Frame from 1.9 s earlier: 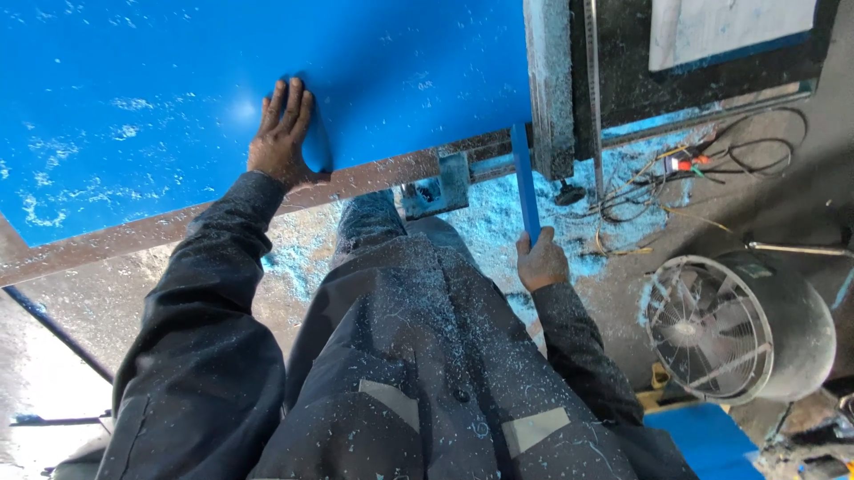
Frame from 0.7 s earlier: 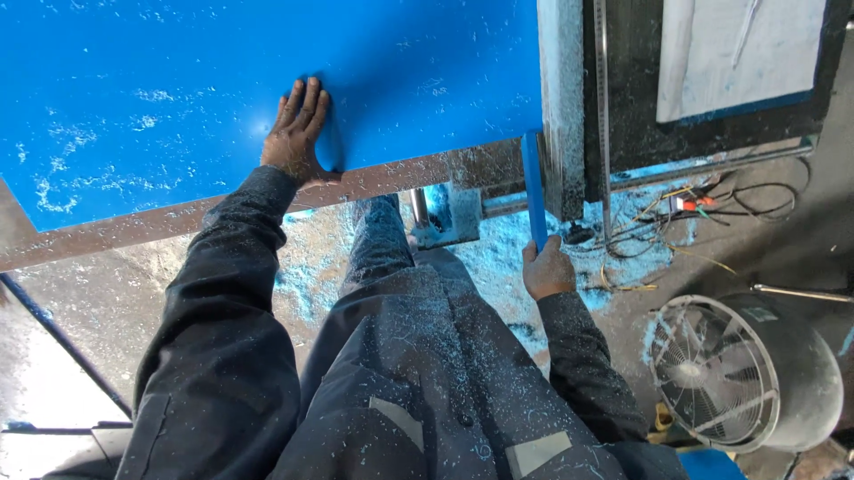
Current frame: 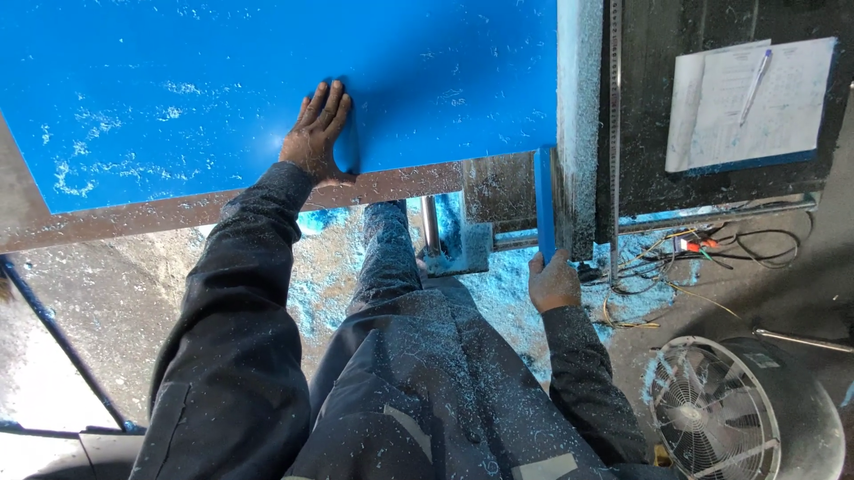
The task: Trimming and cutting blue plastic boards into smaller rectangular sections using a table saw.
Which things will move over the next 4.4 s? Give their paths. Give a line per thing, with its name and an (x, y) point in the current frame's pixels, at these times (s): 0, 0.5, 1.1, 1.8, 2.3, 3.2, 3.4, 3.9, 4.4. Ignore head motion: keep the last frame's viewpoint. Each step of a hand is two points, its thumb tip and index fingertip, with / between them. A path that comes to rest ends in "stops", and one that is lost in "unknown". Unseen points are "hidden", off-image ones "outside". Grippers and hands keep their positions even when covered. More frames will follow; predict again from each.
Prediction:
large blue plastic board: (280, 73) (287, 78) (308, 83) (290, 62) (325, 59) (337, 41) (341, 41) (342, 43) (323, 31)
blue plastic push stick: (544, 207) (546, 204) (550, 194) (554, 183) (560, 171) (575, 151) (576, 149) (578, 142) (586, 129)
brown metal sliding saw table: (127, 220) (137, 214) (153, 197) (137, 187) (159, 166) (167, 138) (172, 135) (168, 137) (154, 137)
left hand: (353, 186)/(348, 98) (351, 182)/(348, 92) (351, 164)/(347, 72) (348, 154)/(346, 54) (353, 135)/(347, 32) (361, 111)/(364, 5) (362, 109)/(364, 2) (360, 103)/outside (366, 97)/outside
right hand: (538, 258)/(565, 249) (541, 253)/(563, 249) (541, 244)/(562, 242) (543, 237)/(566, 232) (548, 224)/(570, 220) (560, 206)/(579, 207) (561, 204)/(579, 205) (564, 198)/(584, 199) (571, 185)/(593, 185)

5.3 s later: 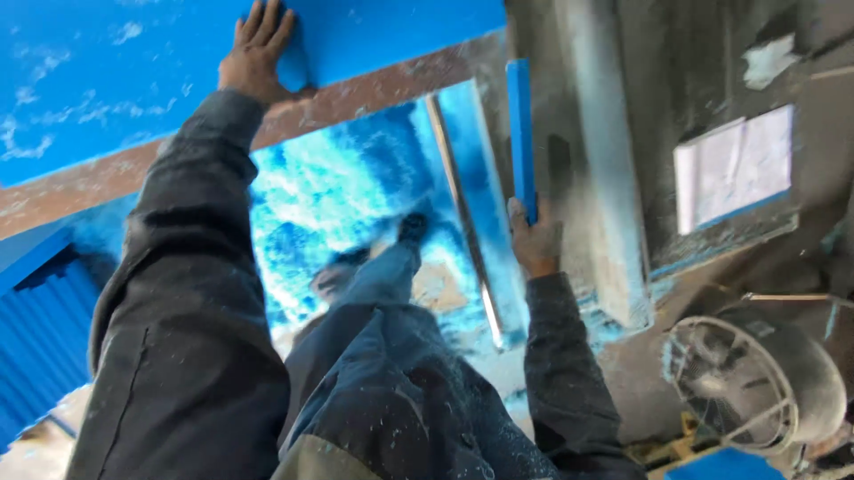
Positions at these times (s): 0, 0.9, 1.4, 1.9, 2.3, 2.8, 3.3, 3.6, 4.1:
large blue plastic board: (213, 47) (242, 112) (260, 107) (245, 104) (304, 118) (311, 114) (288, 136) (290, 142) (323, 148)
blue plastic push stick: (522, 141) (314, 199) (322, 211) (309, 199) (410, 227) (421, 202) (398, 212) (406, 211) (428, 216)
brown metal sliding saw table: (80, 184) outside outside (24, 342) outside outside outside outside outside
left hand: (310, 104)/(292, 23) (177, 12)/outside outside outside outside outside (156, 58)/(112, 30) (34, 170)/outside (60, 164)/(25, 182)
right hand: (511, 205)/(521, 208) (290, 244)/(311, 246) (287, 250)/(313, 254) (298, 252)/(319, 256) (418, 271)/(434, 266) (433, 255)/(463, 241) (421, 264)/(454, 249) (422, 267)/(458, 250) (442, 271)/(480, 252)

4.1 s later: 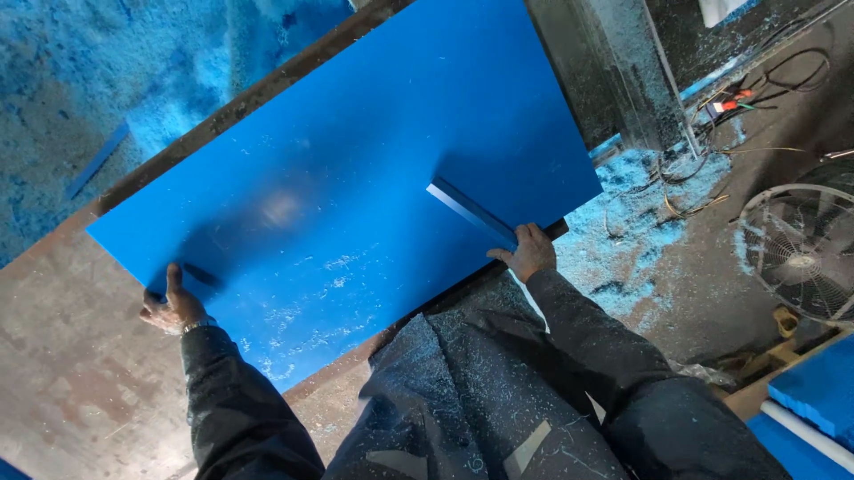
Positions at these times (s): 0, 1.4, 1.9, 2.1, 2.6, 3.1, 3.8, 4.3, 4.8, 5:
large blue plastic board: (363, 180) (353, 184) (332, 179) (335, 177) (333, 175) (334, 176) (350, 171) (308, 179) (330, 204) (321, 202)
blue plastic push stick: (472, 217) (417, 196) (417, 196) (417, 196) (417, 196) (417, 196) (416, 180) (512, 197) (590, 232) (581, 230)
brown metal sliding saw table: (100, 360) (100, 360) (100, 360) (100, 360) (100, 360) (100, 360) (100, 360) (100, 360) (207, 393) (205, 394)
left hand: (170, 262)/(145, 282) (162, 299)/(137, 319) (132, 298)/(123, 312) (133, 286)/(128, 303) (145, 277)/(146, 293) (148, 271)/(150, 287) (216, 260)/(165, 287) (406, 264)/(355, 217) (363, 304)/(326, 249) (363, 308)/(329, 246)
right hand: (489, 252)/(516, 226) (548, 143)/(567, 121) (588, 217)/(595, 212) (558, 197)/(568, 200) (554, 185)/(576, 189) (553, 184)/(585, 180) (436, 236)/(459, 201) (534, 230)/(537, 234) (594, 252)/(593, 266) (587, 250)/(588, 263)

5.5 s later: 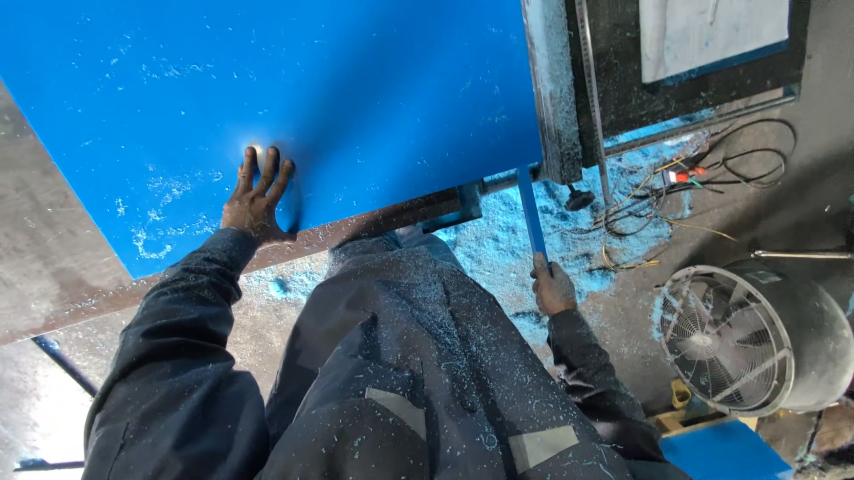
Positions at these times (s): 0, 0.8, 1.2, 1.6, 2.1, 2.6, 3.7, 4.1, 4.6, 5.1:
large blue plastic board: (274, 93) (275, 89) (269, 90) (270, 87) (276, 97) (283, 98) (271, 85) (287, 89) (295, 77) (298, 78)
blue plastic push stick: (531, 220) (534, 212) (535, 210) (535, 207) (534, 198) (530, 185) (529, 158) (534, 151) (539, 134) (546, 124)
brown metal sliding saw table: (53, 240) (45, 235) (45, 239) (45, 235) (55, 239) (68, 241) (56, 239) (76, 243) (85, 234) (101, 226)
left hand: (294, 243)/(291, 166) (297, 240)/(292, 161) (296, 240)/(292, 160) (295, 238)/(290, 157) (294, 229)/(286, 146) (289, 216)/(276, 129) (285, 190)/(256, 93) (285, 182)/(254, 88) (284, 158)/(248, 65) (287, 156)/(254, 59)
right hand: (538, 256)/(535, 276) (539, 251)/(537, 270) (540, 249)/(538, 269) (540, 245)/(538, 264) (537, 237)/(537, 259) (535, 227)/(532, 242) (532, 197)/(535, 220) (537, 192)/(544, 211) (541, 179)/(541, 202) (548, 173)/(554, 188)

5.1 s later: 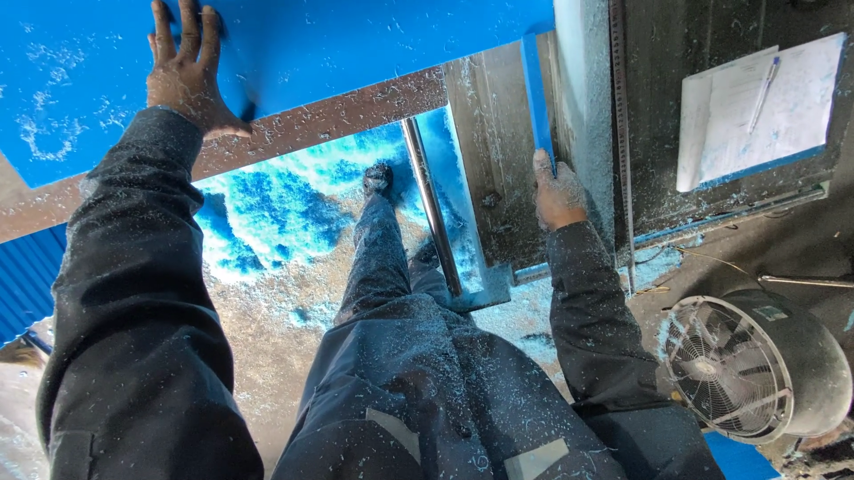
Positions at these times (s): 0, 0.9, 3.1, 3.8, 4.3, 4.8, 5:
large blue plastic board: (254, 37) (247, 35) outside outside (264, 24) (231, 56) (218, 73)
blue plastic push stick: (538, 104) (543, 82) (307, 68) stops
brown metal sliding saw table: (27, 207) (21, 199) hidden outside outside outside outside
left hand: (249, 133)/(207, 18) (237, 117)/(196, 1) unknown
right hand: (539, 154)/(546, 173) (547, 137)/(546, 167) (322, 123)/(328, 131) (333, 140)/(338, 147) (363, 192)/(369, 183) (306, 216)/(320, 212) (309, 229)/(315, 235)

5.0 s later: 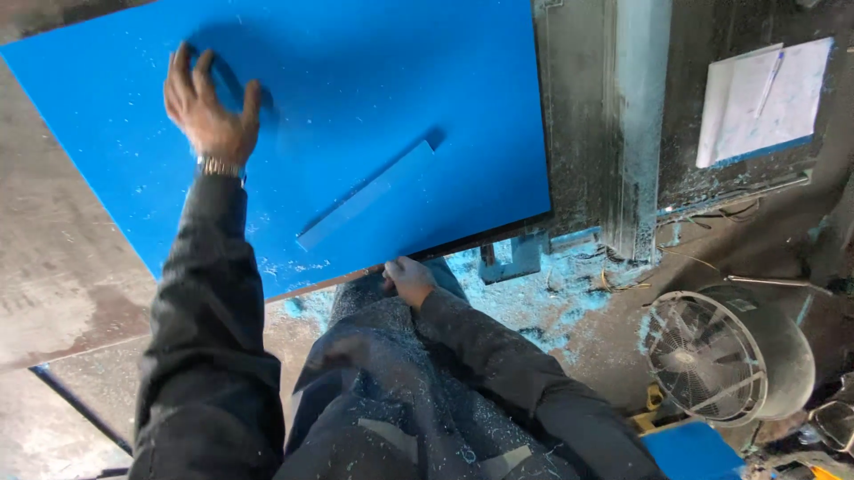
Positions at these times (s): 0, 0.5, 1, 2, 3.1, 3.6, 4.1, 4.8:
large blue plastic board: (307, 120) (346, 183) (359, 184) (346, 170) (349, 157) (347, 150) (355, 147) (356, 150)
blue plastic push stick: (367, 196) (393, 251) (544, 271) (467, 209) stops
left hand: (249, 92)/(206, 53) (189, 233)/(155, 241) (204, 235)/(160, 243) (192, 217)/(115, 223) (181, 205)/(135, 220) (176, 185)/(144, 192) (184, 184)/(148, 191) (231, 186)/(167, 189)
right hand: (388, 261)/(388, 265) (377, 248)/(393, 258) (523, 277)/(550, 280) unknown

